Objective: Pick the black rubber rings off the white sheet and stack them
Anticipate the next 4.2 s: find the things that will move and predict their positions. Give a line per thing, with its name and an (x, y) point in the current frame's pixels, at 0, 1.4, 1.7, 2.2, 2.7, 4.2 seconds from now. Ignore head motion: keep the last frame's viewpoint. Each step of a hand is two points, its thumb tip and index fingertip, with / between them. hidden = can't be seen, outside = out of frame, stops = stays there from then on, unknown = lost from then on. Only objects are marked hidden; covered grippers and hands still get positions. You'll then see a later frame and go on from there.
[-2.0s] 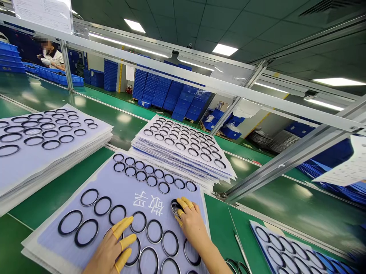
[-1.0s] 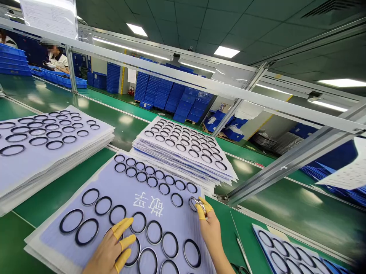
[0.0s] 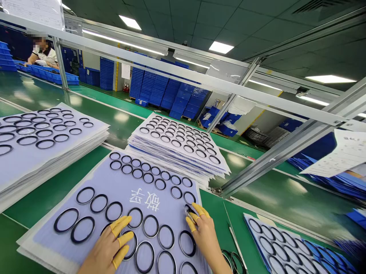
small bunch of black metallic rings: (191, 212) (159, 198) (169, 202) hidden hidden hidden
stack of shiny rings: hidden hidden hidden hidden (164, 231) outside
left hand: (124, 245)/(132, 235) (125, 244)/(132, 234) (121, 246)/(129, 235) (155, 239)/(156, 241) (162, 230)/(167, 227) outside
right hand: (188, 217)/(191, 214) (157, 203)/(154, 198) (166, 208)/(164, 200) unknown

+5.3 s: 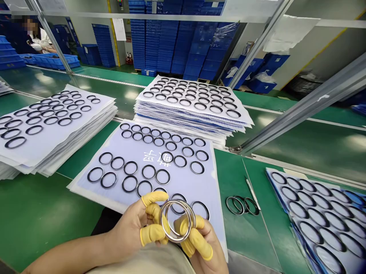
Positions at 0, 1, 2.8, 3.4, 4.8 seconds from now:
stack of shiny rings: (177, 221) (195, 204) hidden (190, 205) hidden
black ring: (130, 167) (130, 167) (130, 167) (130, 167) (160, 182)
black ring: (162, 177) (162, 177) (161, 173) (177, 201) hidden
left hand: (162, 230)/(165, 198) (158, 179)/(161, 182) (155, 173)/(155, 179) (168, 195)/(162, 202) (150, 177)/(147, 182)
right hand: (192, 232)/(184, 235) (194, 213)/(190, 207) unknown

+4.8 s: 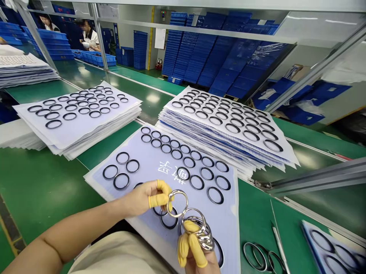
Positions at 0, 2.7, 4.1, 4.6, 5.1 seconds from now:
stack of shiny rings: hidden (186, 230) (196, 235) hidden hidden
black ring: (122, 158) (122, 158) (122, 158) (118, 153) (165, 219)
black ring: (133, 166) (163, 201) hidden hidden hidden
left hand: (171, 197)/(165, 200) (158, 193)/(154, 186) (166, 204)/(167, 197) (121, 159)/(120, 161) (155, 202)/(153, 209)

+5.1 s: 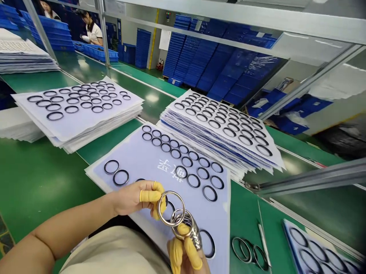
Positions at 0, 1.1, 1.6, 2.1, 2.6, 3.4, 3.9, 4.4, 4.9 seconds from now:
stack of shiny rings: hidden (177, 236) (188, 237) (193, 249) (186, 248) (179, 245) (181, 248) (192, 249) (186, 248)
left hand: (162, 194)/(158, 201) (178, 230)/(189, 220) (168, 218)/(170, 222) (176, 261)/outside (177, 228)/(176, 256) (171, 233)/(177, 248) (157, 243)/(158, 254) outside (173, 240)/(173, 263)

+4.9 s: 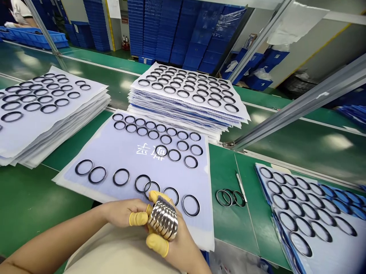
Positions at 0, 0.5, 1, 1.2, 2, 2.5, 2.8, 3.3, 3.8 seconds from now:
stack of shiny rings: (164, 219) (162, 220) (159, 215) (159, 213) (163, 221) (169, 220) (164, 222) (161, 211) (165, 224)
left hand: (146, 218)/(156, 236) (163, 223)/(155, 230) (154, 209)/(161, 217) (152, 207)/(161, 211) (142, 252)/(145, 242) (148, 234)/(163, 239) (161, 217)/(161, 233) (150, 201)/(162, 207) (142, 221)/(136, 229)
right hand: (146, 244)/(147, 203) (148, 236)/(158, 190) (147, 236)/(140, 223) (146, 237)/(138, 237) (149, 261)/(142, 216) (158, 260)/(156, 194) (148, 261)/(155, 193) (154, 236)/(146, 225) (157, 264)/(147, 231)

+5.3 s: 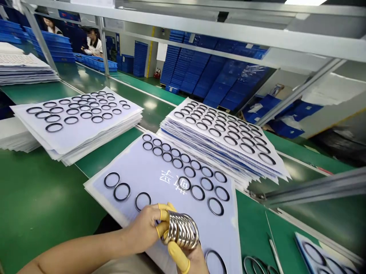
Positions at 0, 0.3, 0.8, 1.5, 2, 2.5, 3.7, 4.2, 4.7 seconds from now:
stack of shiny rings: (182, 231) (164, 200) (175, 170) (142, 156) (140, 163) (137, 172) (135, 173) (144, 192) hidden
left hand: (174, 223)/(180, 236) (154, 200)/(162, 202) (132, 184)/(137, 177) (126, 179)/(131, 171) (119, 175)/(123, 168) (119, 172)/(124, 169) (132, 175)/(132, 177) (139, 196)/(141, 194) (135, 192)/(138, 183)
right hand: (170, 244)/(164, 224) (155, 209)/(151, 203) (169, 166)/(170, 165) (139, 157)/(138, 159) (135, 163)/(134, 161) (138, 175)/(139, 173) unknown

